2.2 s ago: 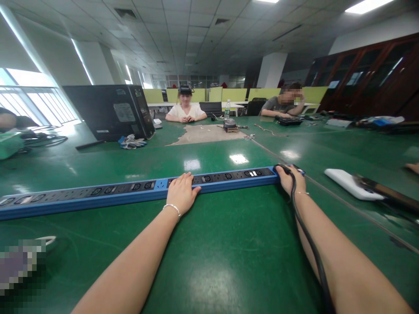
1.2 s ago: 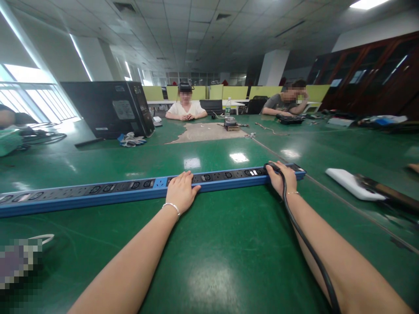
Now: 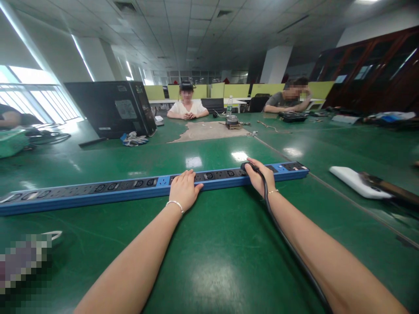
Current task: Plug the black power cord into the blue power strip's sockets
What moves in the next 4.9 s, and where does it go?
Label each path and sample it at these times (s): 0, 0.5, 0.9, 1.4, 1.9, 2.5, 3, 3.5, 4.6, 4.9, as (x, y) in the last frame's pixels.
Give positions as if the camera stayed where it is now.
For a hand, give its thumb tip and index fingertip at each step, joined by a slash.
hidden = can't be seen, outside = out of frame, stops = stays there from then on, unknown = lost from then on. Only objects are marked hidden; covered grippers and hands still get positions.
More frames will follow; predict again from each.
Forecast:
black power cord: (277, 226) (266, 225) (260, 228) (264, 233) (234, 238) (219, 239) (209, 243) (207, 242) (162, 247) (163, 248)
left hand: (201, 184)/(195, 174) (201, 184)/(196, 173) (201, 184)/(196, 173) (201, 184)/(195, 173) (200, 184)/(193, 171) (195, 179)/(194, 171) (195, 179)/(198, 166) (198, 180)/(202, 170) (163, 177)/(164, 169) (165, 180)/(167, 173)
right hand: (247, 165)/(246, 160) (240, 167)/(239, 162) (241, 171)/(240, 164) (246, 165)/(245, 164) (204, 169)/(204, 165) (194, 171)/(198, 167) (196, 178)/(199, 170) (207, 187)/(201, 172) stops

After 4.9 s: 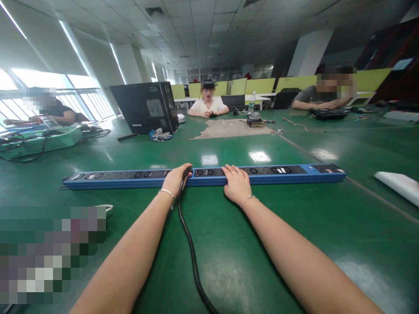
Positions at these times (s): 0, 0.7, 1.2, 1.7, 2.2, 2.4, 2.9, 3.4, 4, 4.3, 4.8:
black power cord: (187, 232) (185, 225) (154, 233) (152, 235) (152, 235) (153, 236) (159, 232) (178, 231) (180, 233) (181, 232) (194, 227)
left hand: (190, 173)/(192, 166) (178, 166)/(176, 159) (154, 171)/(155, 164) (155, 171)/(156, 165) (157, 173)/(158, 167) (158, 175)/(159, 168) (166, 169)/(165, 161) (188, 172)/(187, 164) (190, 175)/(192, 167) (189, 174)/(190, 167) (207, 169)/(207, 161)
right hand: (228, 183)/(223, 169) (228, 183)/(223, 169) (228, 183)/(223, 169) (228, 182)/(222, 169) (228, 182)/(222, 169) (228, 182)/(223, 169) (227, 182)/(222, 169) (227, 182)/(222, 169) (227, 182)/(223, 168) (229, 180)/(226, 167) (236, 177)/(232, 166)

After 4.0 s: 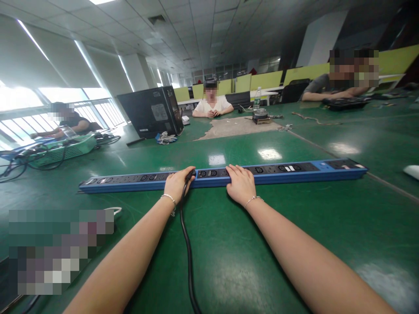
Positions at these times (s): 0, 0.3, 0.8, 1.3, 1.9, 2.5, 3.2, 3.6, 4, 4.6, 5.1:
black power cord: (186, 235) (186, 234) (199, 228) (219, 230) (223, 229) (224, 226) (293, 231) (293, 233) (290, 226) (288, 230) (333, 233)
left hand: (194, 177)/(195, 169) (192, 176)/(194, 169) (210, 170)/(210, 161) (226, 170)/(226, 163) (222, 174)/(226, 166) (219, 179)/(218, 169) (226, 181)/(218, 169) stops
right hand: (232, 182)/(227, 168) (234, 181)/(230, 167) (240, 177)/(236, 166) (240, 177)/(236, 166) (229, 179)/(223, 160) (222, 172)/(219, 166) (274, 161)/(272, 157) (270, 165)/(267, 159) (269, 165)/(265, 160) (270, 169)/(267, 163) (316, 156)/(315, 151)

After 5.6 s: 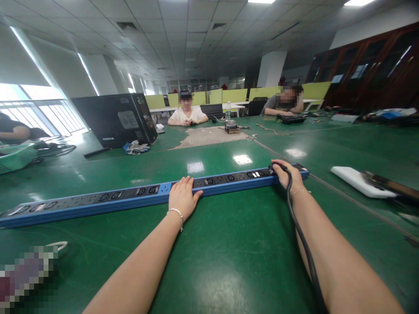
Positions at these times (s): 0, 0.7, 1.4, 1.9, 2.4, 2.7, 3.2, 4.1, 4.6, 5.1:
black power cord: (301, 233) (304, 233) (316, 232) (312, 234) (308, 235) (303, 235) (296, 229) (262, 236) (244, 232) (211, 235)
right hand: (274, 166)/(271, 163) (282, 162)/(278, 159) (282, 166)/(280, 163) (284, 165)/(281, 162) (274, 166)/(270, 162) (270, 170)/(267, 165) (268, 160)/(263, 158) (240, 174)/(236, 170) (214, 172)/(210, 169) (194, 177)/(191, 173)

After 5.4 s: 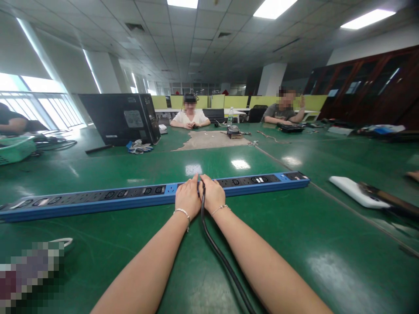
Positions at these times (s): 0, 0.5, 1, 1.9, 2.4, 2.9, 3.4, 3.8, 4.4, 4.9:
black power cord: (209, 238) (209, 240) (208, 239) (171, 248) (168, 242) (164, 239) (164, 238) (133, 246) (119, 259) (119, 246)
left hand: (200, 187)/(198, 175) (200, 192)/(208, 179) (204, 186)/(209, 180) (170, 184)/(170, 177) (172, 187)/(174, 180) (174, 190)/(174, 182) (174, 190)/(174, 183) (129, 176)/(122, 168) (136, 189)/(135, 182) (137, 191)/(135, 185)
right hand: (202, 183)/(199, 177) (205, 194)/(207, 179) (211, 199)/(208, 181) stops

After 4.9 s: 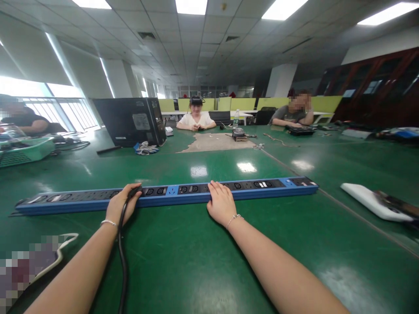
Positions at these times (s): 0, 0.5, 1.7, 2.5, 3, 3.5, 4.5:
black power cord: (120, 244) (120, 247) (158, 252) (180, 249) (198, 249) (200, 250) (273, 251)
left hand: (140, 192)/(139, 185) (138, 193)/(137, 185) (173, 189)/(175, 182) (196, 185)/(196, 177) (209, 187)/(209, 180) (200, 193)/(201, 180) (208, 197)/(200, 183)
right hand: (211, 200)/(208, 185) (211, 199)/(207, 185) (213, 199)/(209, 184) (219, 194)/(216, 182) (218, 194)/(216, 182) (203, 196)/(202, 181) (250, 177)/(248, 172)

